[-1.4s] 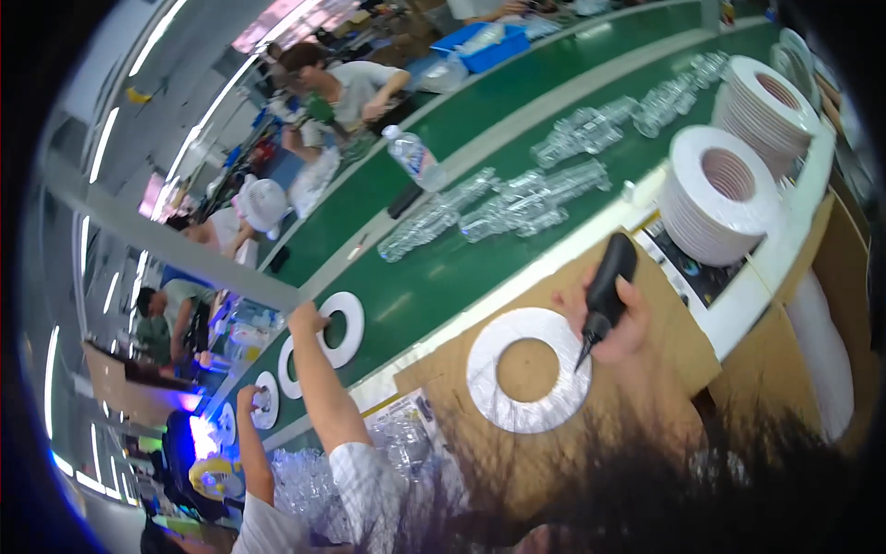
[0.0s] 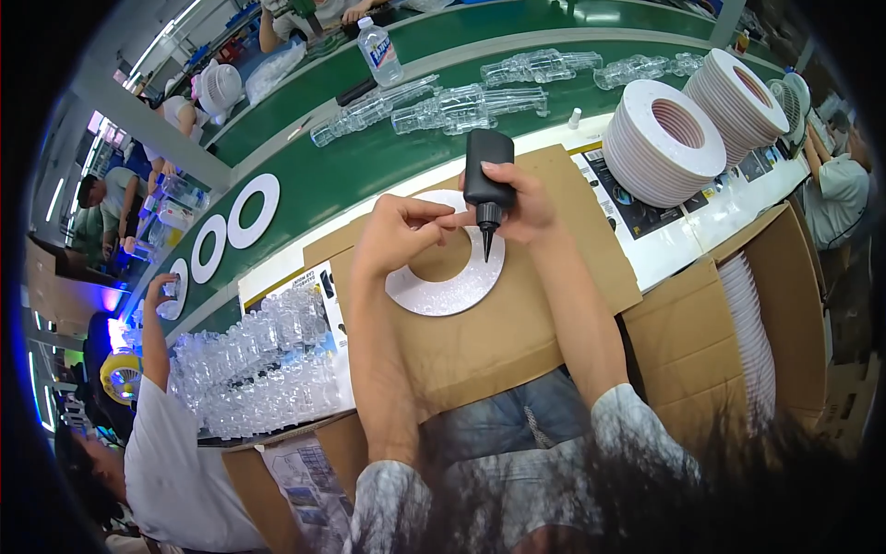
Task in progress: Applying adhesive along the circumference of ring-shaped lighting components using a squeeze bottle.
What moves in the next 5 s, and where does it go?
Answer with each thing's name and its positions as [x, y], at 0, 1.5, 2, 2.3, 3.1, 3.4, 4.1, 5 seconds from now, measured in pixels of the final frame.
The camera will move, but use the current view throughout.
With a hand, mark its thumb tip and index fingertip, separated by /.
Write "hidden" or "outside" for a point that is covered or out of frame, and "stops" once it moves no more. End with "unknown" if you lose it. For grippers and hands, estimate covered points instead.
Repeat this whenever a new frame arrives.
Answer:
black squeeze bottle: [489, 180] [465, 206] [473, 196] [475, 191] [470, 196] [471, 200] [463, 222] [466, 221]
left hand: [437, 226]/[451, 218] [441, 222]/[451, 210] [450, 212]/[462, 193] [453, 212]/[465, 195] [452, 214]/[459, 202] [449, 216]/[457, 201] [450, 235]/[453, 221] [443, 241]/[451, 234]
right hand: [486, 165]/[464, 180] [451, 230]/[444, 200] [458, 218]/[455, 194] [461, 214]/[459, 191] [459, 218]/[461, 198] [459, 226]/[457, 201] [456, 250]/[449, 222] [460, 252]/[451, 226]

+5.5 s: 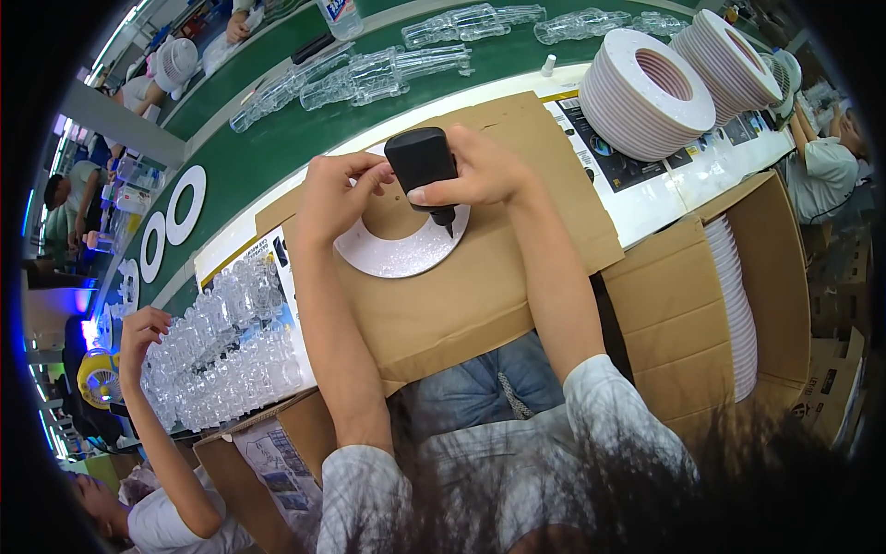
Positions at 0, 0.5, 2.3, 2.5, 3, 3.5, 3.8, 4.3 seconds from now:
black squeeze bottle: [425, 170] [437, 153] [447, 127] [441, 130] [409, 147] [342, 149] [342, 156] [339, 158]
left hand: [388, 169]/[392, 169] [401, 166]/[402, 171] [396, 184]/[413, 159] [396, 184]/[412, 173] [355, 163]/[360, 126] [346, 136]/[360, 123] [318, 125]/[356, 132] [308, 128]/[347, 135]
right hand: [417, 203]/[400, 168] [426, 183]/[426, 146] [453, 91]/[419, 128] [446, 93]/[419, 127] [393, 135]/[391, 135] [328, 177]/[340, 161] [331, 177]/[334, 165] [334, 180]/[342, 172]

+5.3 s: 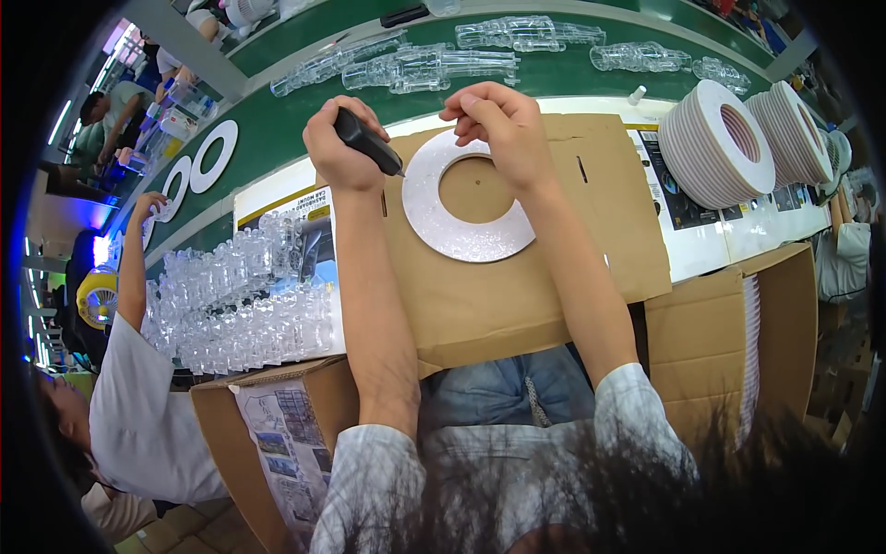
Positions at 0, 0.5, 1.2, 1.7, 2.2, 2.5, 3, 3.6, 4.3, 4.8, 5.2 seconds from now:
black squeeze bottle: [365, 140] [371, 143] [371, 142] [364, 155] [372, 158] [372, 157] [370, 155] [398, 156] [402, 154] [420, 162] [432, 166]
left hand: [324, 104]/[363, 117] [337, 104]/[370, 122] [337, 105]/[376, 119] [338, 100]/[362, 131] [350, 99]/[371, 134] [351, 100]/[372, 134] [346, 96]/[373, 127] [375, 96]/[400, 132] [378, 96]/[405, 128] [397, 95]/[419, 136] [418, 99]/[436, 143]
right hand: [465, 96]/[446, 103] [468, 113]/[460, 87] [477, 106]/[472, 89] [479, 97]/[480, 99] [486, 89]/[485, 103] [498, 88]/[488, 105] [510, 89]/[486, 100] [519, 89]/[498, 103] [622, 88]/[556, 47] [618, 85]/[554, 45] [608, 84]/[545, 52]

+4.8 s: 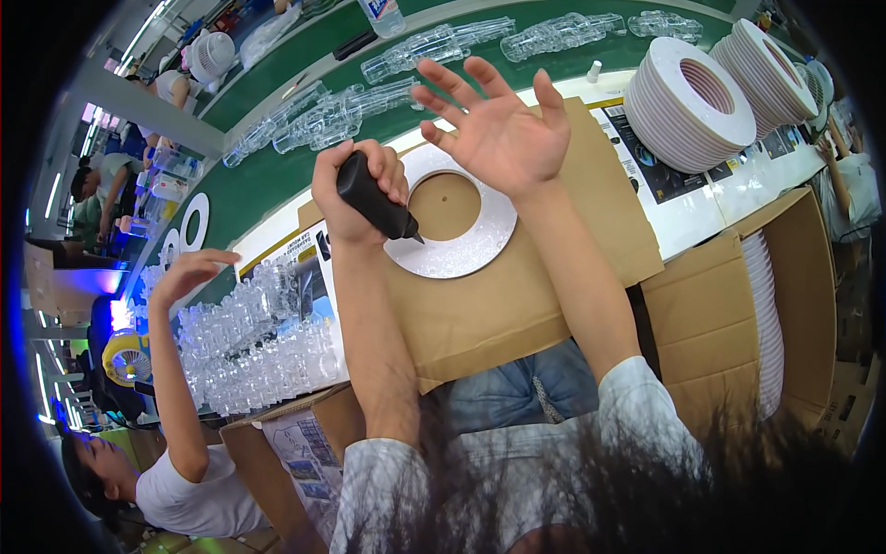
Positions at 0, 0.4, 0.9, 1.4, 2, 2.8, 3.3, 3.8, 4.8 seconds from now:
black squeeze bottle: [374, 198] [386, 199] [390, 199] [394, 199] [411, 200] [415, 206] [424, 216] [429, 217] [399, 216]
left hand: [339, 141]/[368, 174] [358, 139]/[385, 177] unknown
right hand: [548, 72]/[468, 52] [538, 74]/[463, 61] [528, 76]/[462, 83] [514, 78]/[456, 97] [506, 80]/[453, 102] stops

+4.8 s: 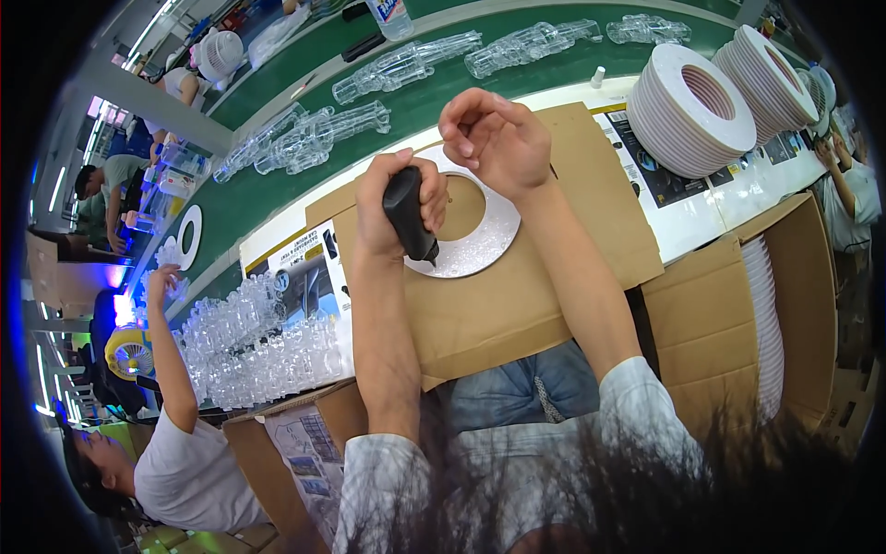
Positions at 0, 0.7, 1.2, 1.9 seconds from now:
black squeeze bottle: [408, 215] [409, 213] [414, 214] [390, 181]
left hand: [399, 146]/[418, 199] [401, 143]/[417, 198] [405, 144]/[423, 198] [352, 144]/[390, 137]
right hand: [504, 95]/[458, 114] [498, 96]/[453, 114] [497, 100]/[452, 117] [412, 218]/[402, 142]

